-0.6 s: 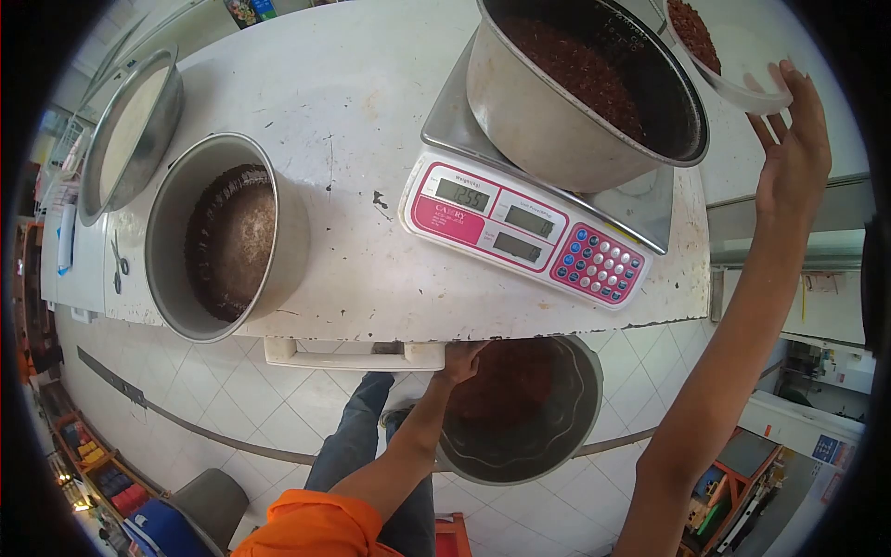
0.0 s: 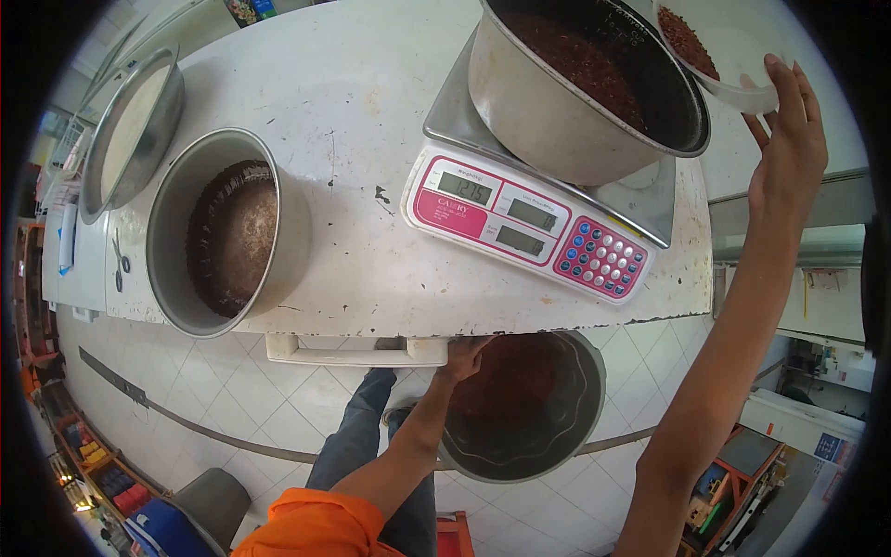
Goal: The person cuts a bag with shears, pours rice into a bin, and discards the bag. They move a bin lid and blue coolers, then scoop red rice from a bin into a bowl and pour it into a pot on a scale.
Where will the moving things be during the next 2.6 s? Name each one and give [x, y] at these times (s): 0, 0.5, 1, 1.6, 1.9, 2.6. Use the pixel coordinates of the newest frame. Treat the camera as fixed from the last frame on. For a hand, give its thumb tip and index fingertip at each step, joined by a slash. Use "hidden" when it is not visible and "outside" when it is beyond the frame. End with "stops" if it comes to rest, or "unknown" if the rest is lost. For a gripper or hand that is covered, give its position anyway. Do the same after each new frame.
clear plastic bowl: [720, 52] [704, 54] [705, 52] [710, 54] [711, 52] [784, 124]
right hand: [770, 56]/[776, 63] [739, 57]/[759, 52] [763, 66]/[763, 52] [749, 51]/[769, 49] [756, 54]/[770, 50] [815, 206]/[820, 179]

